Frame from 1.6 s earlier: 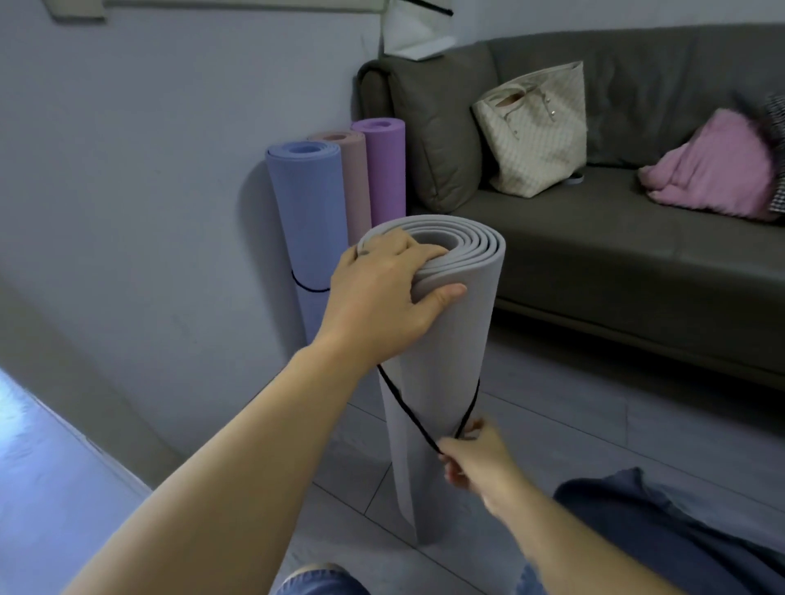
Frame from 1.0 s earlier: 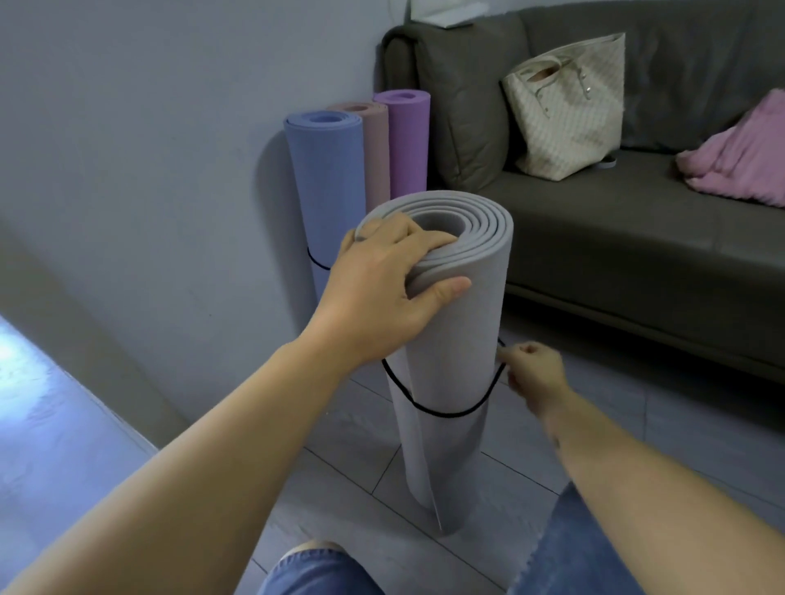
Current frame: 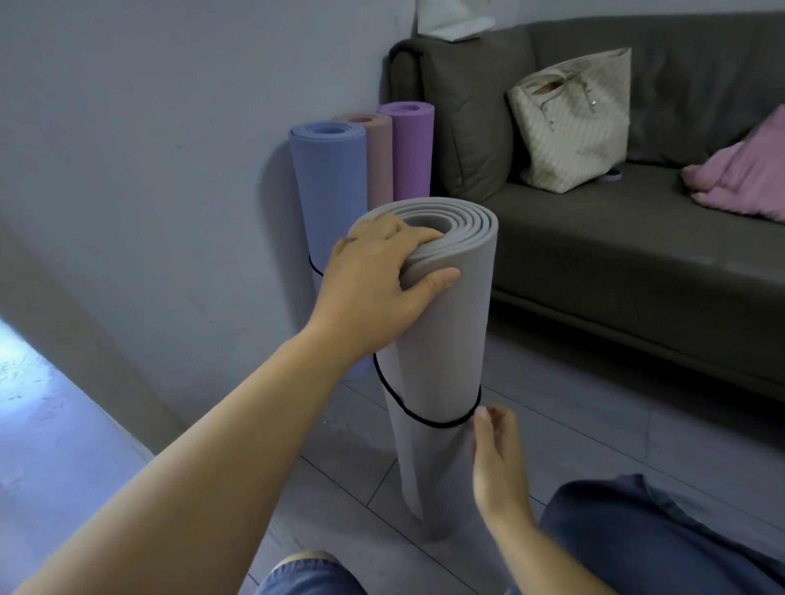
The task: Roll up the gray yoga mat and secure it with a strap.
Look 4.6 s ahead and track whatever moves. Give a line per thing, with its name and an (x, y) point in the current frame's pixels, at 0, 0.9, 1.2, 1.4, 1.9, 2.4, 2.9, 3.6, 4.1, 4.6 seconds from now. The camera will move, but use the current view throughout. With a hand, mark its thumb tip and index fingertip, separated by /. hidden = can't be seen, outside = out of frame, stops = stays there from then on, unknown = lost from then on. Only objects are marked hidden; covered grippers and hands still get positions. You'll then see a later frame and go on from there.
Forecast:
rolled gray yoga mat: (435, 350) (466, 363) (457, 366) (460, 362) (473, 385) (465, 363) (459, 369) (361, 367) (302, 325) (289, 295)
black elastic strap: (435, 424) (463, 434) (456, 453) (460, 446) (460, 446) (457, 437) (270, 313) stops
left hand: (461, 269)/(448, 231) (415, 363)/(422, 374) (392, 416)/(393, 434) (390, 368)/(397, 367) (518, 269)/(492, 250) (508, 249)/(479, 242) (501, 272)/(464, 244) (213, 245)/(280, 239) (130, 216)/(192, 194) (227, 182)/(215, 166)
right hand: (484, 394)/(479, 395) (498, 245)/(499, 264) (499, 254)/(496, 269) (503, 246)/(500, 264) (557, 243)/(548, 240) (490, 413)/(484, 415) (489, 430)/(486, 429) (394, 266)/(321, 196) (308, 254)/(264, 210) (276, 218)/(258, 178)

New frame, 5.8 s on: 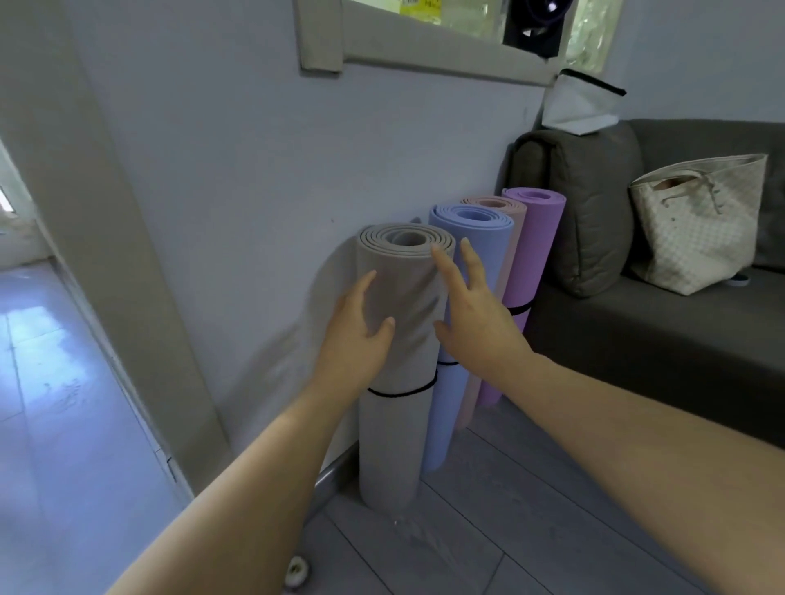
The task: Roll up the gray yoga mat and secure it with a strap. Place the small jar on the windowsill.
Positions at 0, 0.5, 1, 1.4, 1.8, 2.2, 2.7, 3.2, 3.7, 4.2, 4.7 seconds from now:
small round candle jar: (296, 572) (296, 572) (296, 572) (281, 579) outside outside outside (344, 505) (449, 234) hidden hidden
round patterned jar lid: (263, 581) (263, 581) (263, 581) (263, 581) (263, 581) (261, 583) (296, 592) (389, 464) (534, 124) hidden hidden
left hand: (387, 319)/(377, 276) (261, 541)/(272, 529) outside/(265, 583) outside outside outside outside (321, 499)/(355, 489) (410, 217)/(472, 228) unknown
right hand: (440, 319)/(425, 250) (323, 530)/(311, 511) outside/(283, 544) outside/(264, 565) outside/(258, 570) outside/(262, 562) outside/(295, 577) (372, 490)/(374, 462) (520, 104)/(503, 143) unknown

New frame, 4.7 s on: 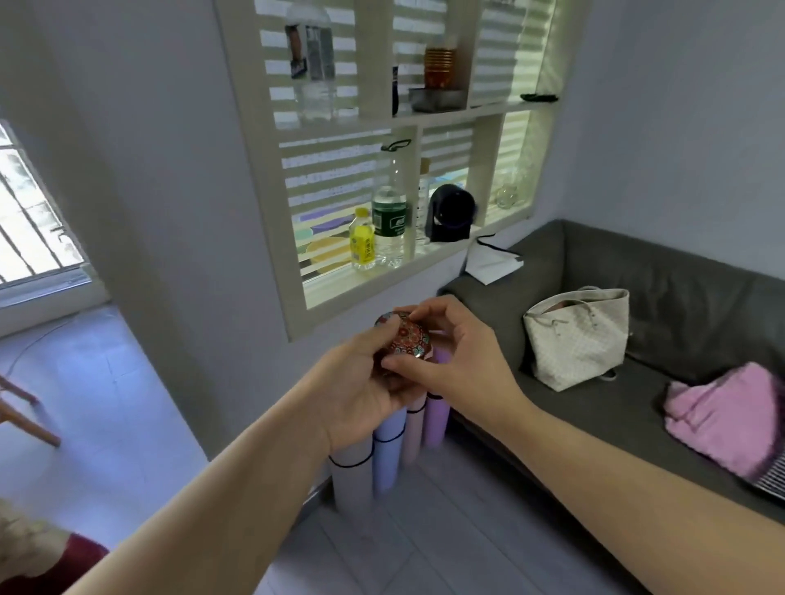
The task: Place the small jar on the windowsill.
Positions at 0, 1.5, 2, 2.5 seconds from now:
small round candle jar: (402, 350) (342, 297) (317, 292) (307, 278)
round patterned jar lid: (406, 336) (340, 292) (315, 286) (307, 274)
left hand: (394, 319)/(424, 329) (305, 289)/(308, 284) (288, 288)/(286, 274) (287, 285)/(286, 273)
right hand: (384, 365)/(409, 323) (341, 289)/(344, 301) (323, 278)/(325, 293) (316, 280)/(316, 285)

